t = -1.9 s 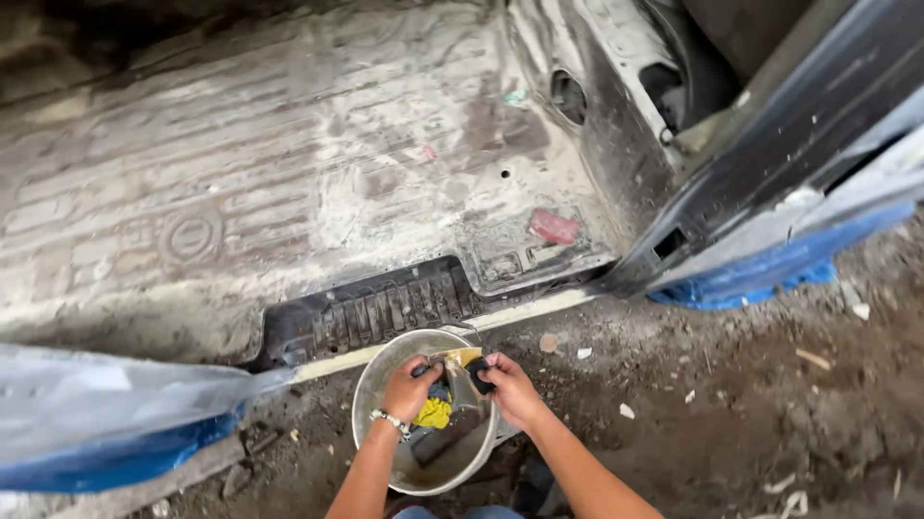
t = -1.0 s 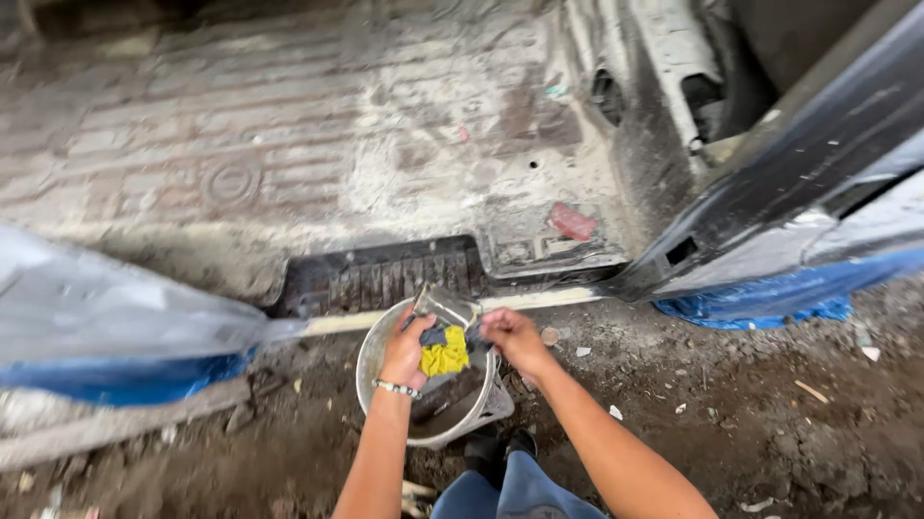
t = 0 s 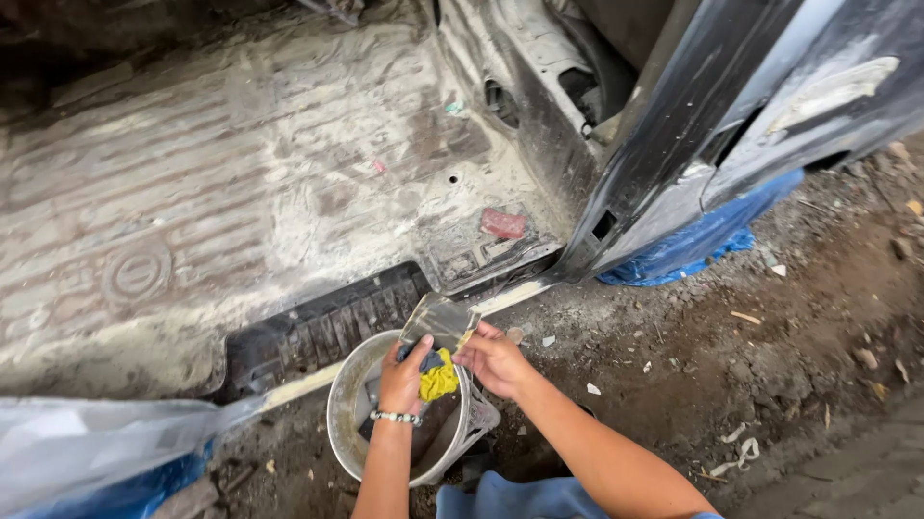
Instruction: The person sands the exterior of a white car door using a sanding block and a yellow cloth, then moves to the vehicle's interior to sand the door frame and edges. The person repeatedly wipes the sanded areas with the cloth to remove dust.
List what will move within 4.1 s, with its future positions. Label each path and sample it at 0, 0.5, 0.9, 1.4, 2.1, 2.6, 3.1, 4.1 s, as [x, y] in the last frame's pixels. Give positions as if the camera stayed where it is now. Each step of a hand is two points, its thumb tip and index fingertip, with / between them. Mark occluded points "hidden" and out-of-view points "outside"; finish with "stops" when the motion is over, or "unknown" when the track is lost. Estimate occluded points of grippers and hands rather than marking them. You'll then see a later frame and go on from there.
yellow and grey cloth: [436, 375] [545, 327] [611, 298] [629, 284] [634, 264] [635, 248] [684, 232] [742, 179]
black sanding block with sandpaper: [439, 323] [554, 276] [621, 247] [646, 234] [629, 224] [646, 198] [699, 178] [737, 155]
left hand: [427, 338]/[423, 331] [535, 294]/[530, 290] [603, 268]/[596, 264] [623, 253]/[615, 250] [631, 232]/[616, 220] [629, 213]/[629, 207] [694, 183]/[684, 185] [764, 139]/[758, 140]
right hand: [461, 335]/[455, 325] [579, 280]/[569, 274] [651, 250]/[639, 245] [688, 232]/[666, 230] [648, 232]/[644, 225] [660, 199]/[670, 179] [701, 194]/[721, 164] [739, 167]/[736, 166]

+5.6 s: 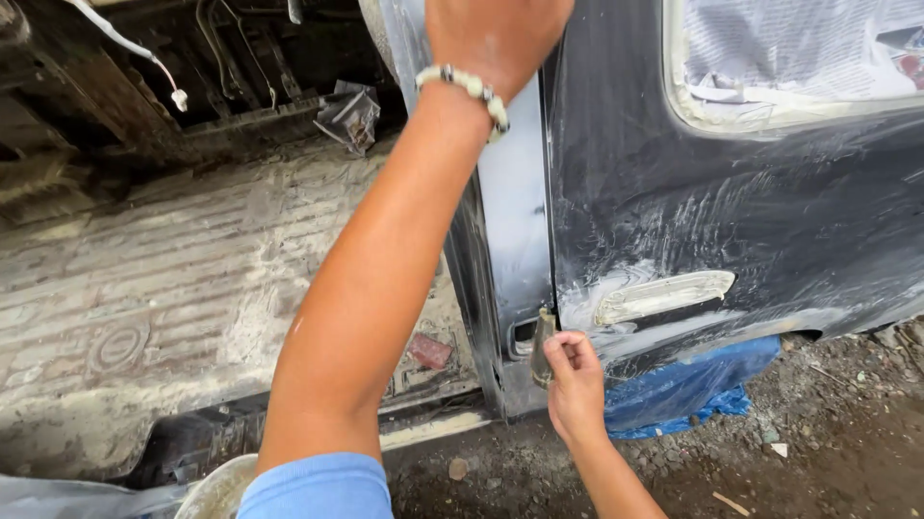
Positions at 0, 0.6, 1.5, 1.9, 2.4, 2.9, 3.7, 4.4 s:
yellow and grey cloth: hidden [551, 191] [493, 272] outside outside outside outside outside
black sanding block with sandpaper: [544, 346] [566, 360] [486, 104] outside outside outside outside outside
right hand: [553, 346]/[555, 347] [564, 360]/[575, 343] [482, 124]/[500, 95] outside outside outside outside outside

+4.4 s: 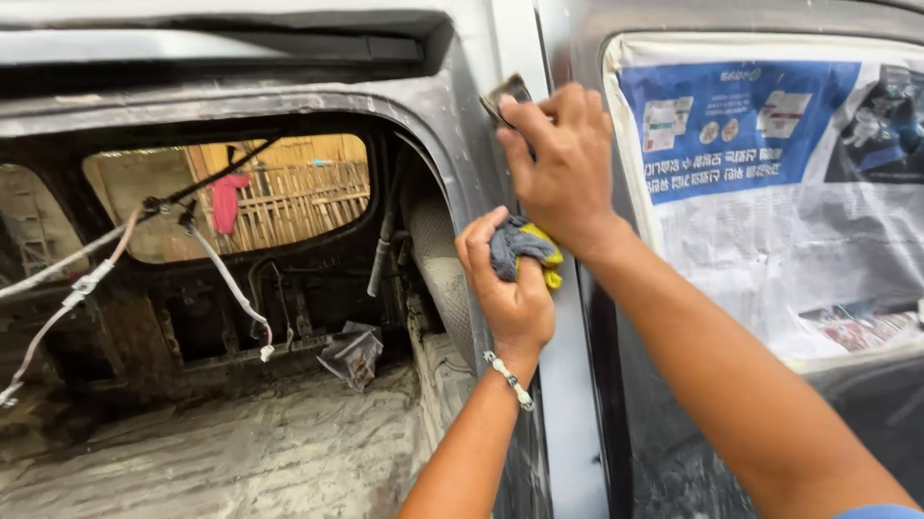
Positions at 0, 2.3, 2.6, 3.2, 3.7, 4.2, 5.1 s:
yellow and grey cloth: [525, 249] [571, 247] [573, 265] [557, 284] [552, 294] [543, 290] [535, 328]
black sanding block with sandpaper: [511, 105] hidden hidden hidden hidden [528, 165] [521, 118]
left hand: [530, 254]/[508, 214] [572, 260]/[562, 219] [580, 274]/[564, 233] [559, 285]/[544, 252] [555, 290]/[538, 257] [549, 290]/[529, 257] [537, 324]/[526, 296]
right hand: [512, 87]/[520, 65] [567, 57]/[572, 53] unknown

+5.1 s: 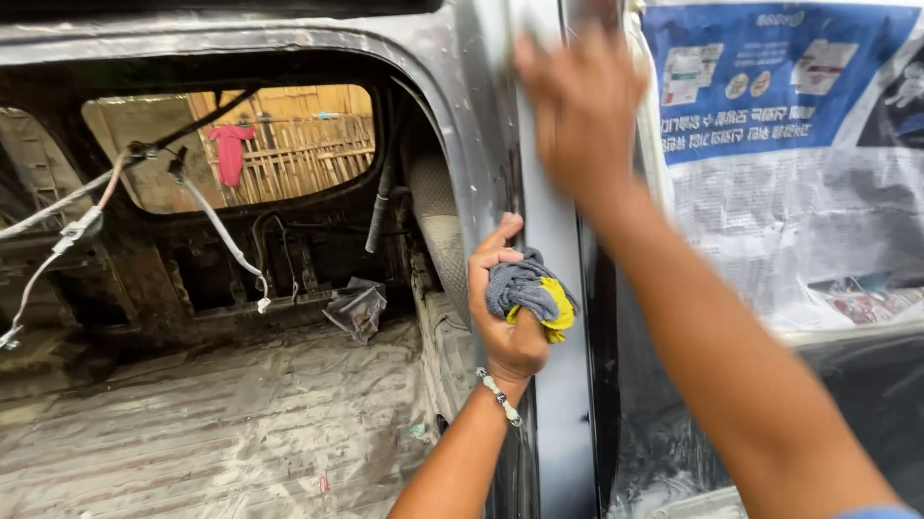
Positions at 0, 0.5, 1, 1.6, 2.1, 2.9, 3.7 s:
yellow and grey cloth: [530, 294] [531, 309] [528, 314] [516, 333] [522, 353] [516, 351] [505, 358]
black sanding block with sandpaper: [525, 61] hidden hidden [555, 256] [556, 300] [553, 230] [539, 213]
left hand: [533, 290]/[523, 260] [530, 302]/[521, 272] [523, 312]/[516, 279] [512, 326]/[505, 295] [510, 346]/[503, 317] [509, 354]/[496, 310] [505, 359]/[496, 312]
right hand: [542, 136]/[525, 110] [524, 61]/[515, 39] unknown

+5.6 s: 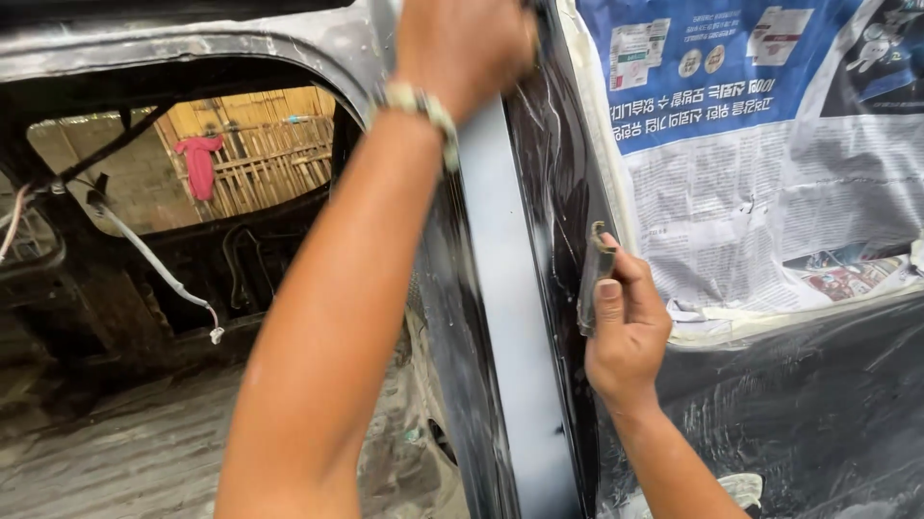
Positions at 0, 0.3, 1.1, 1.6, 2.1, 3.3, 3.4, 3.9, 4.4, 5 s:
yellow and grey cloth: hidden hidden hidden hidden [524, 309] [508, 272] [496, 248] [453, 93] [451, 128] [445, 135]
black sanding block with sandpaper: [595, 278] [630, 325] [586, 340] [562, 307] [466, 133] hidden hidden outside outside outside
right hand: [605, 280]/[606, 240] [640, 328]/[642, 290] [584, 358]/[597, 321] [558, 333]/[580, 296] [471, 153]/[475, 112] unknown

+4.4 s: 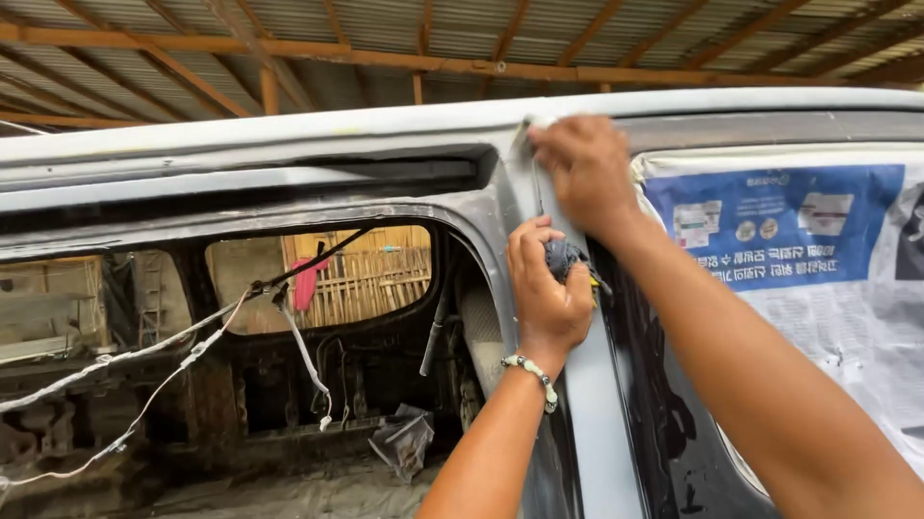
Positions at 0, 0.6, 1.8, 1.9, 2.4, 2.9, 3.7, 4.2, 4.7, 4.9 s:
yellow and grey cloth: [567, 262] [563, 267] [557, 330] [546, 338] [542, 362] [546, 383] [547, 421] [543, 460] [546, 477] [550, 488]
black sanding block with sandpaper: [530, 140] [546, 166] [555, 214] [552, 254] [563, 243] [577, 363] [591, 397] [579, 383] outside [592, 425]
left hand: [578, 259]/[559, 233] [569, 257]/[549, 234] [561, 328]/[546, 302] [550, 335]/[534, 311] [546, 366]/[533, 337] [549, 384]/[536, 354] [542, 424]/[534, 389] [540, 459]/[534, 422] [546, 478]/[541, 438] [545, 490]/[540, 451]
right hand: [540, 148]/[534, 129] [554, 174]/[552, 152] [561, 235]/[558, 207] [561, 269]/[560, 241] [565, 294]/[568, 264] [579, 367]/[580, 336] [588, 426]/[592, 391] [581, 422]/[590, 391] outside/[610, 494] [590, 474]/[598, 441]

